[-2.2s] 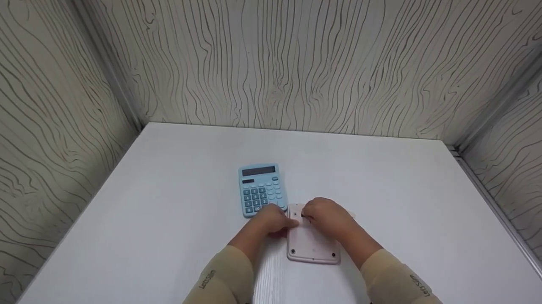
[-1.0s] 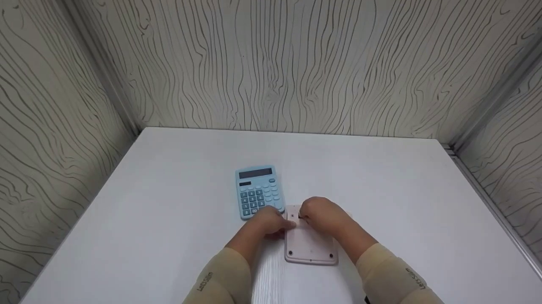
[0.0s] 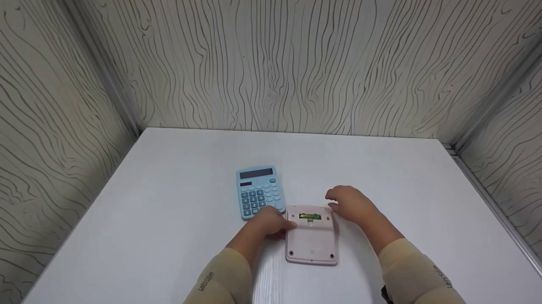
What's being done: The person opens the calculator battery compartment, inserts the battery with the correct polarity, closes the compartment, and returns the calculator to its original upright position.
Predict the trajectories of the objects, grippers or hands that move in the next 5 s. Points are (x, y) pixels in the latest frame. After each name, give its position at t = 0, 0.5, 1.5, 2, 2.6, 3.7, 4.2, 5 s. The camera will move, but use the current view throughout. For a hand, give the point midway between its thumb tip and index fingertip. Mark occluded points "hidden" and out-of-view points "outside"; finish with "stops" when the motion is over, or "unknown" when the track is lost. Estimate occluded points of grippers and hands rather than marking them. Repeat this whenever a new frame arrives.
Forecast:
pink battery cover: hidden (336, 208) (339, 208) (334, 201) (316, 205) hidden (305, 215) (305, 217)
right hand: (334, 210) (344, 215) (349, 216) (343, 210) (326, 215) (317, 225) (316, 228) (316, 231)

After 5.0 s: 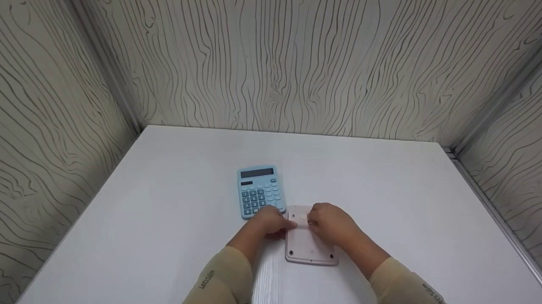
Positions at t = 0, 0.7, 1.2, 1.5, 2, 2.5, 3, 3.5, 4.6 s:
pink calculator: (311, 236) (311, 236) (311, 236) (311, 235) (312, 234) (317, 225) (319, 219) (317, 217) (320, 196)
pink battery cover: (306, 217) (308, 217) (310, 217) (310, 217) (310, 216) (316, 207) (320, 201) hidden hidden
left hand: (299, 233) (299, 233) (299, 233) (299, 234) (300, 233) (305, 225) (314, 214) (318, 206) (322, 202)
right hand: (316, 232) (321, 227) (329, 228) (332, 229) (334, 227) (336, 219) (329, 207) (318, 207) (334, 189)

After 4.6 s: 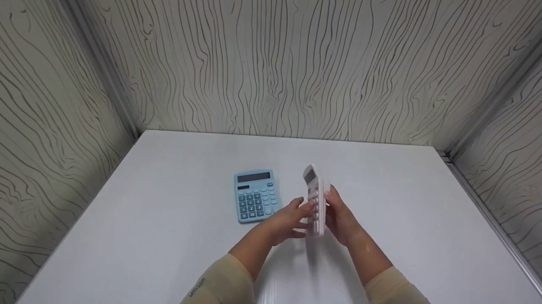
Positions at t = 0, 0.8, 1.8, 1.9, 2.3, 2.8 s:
left hand: (318, 206) (314, 206) (304, 215) (305, 217) (309, 217) (311, 218)
right hand: (329, 193) (325, 195) (339, 203) (340, 203) (344, 205) (347, 205)

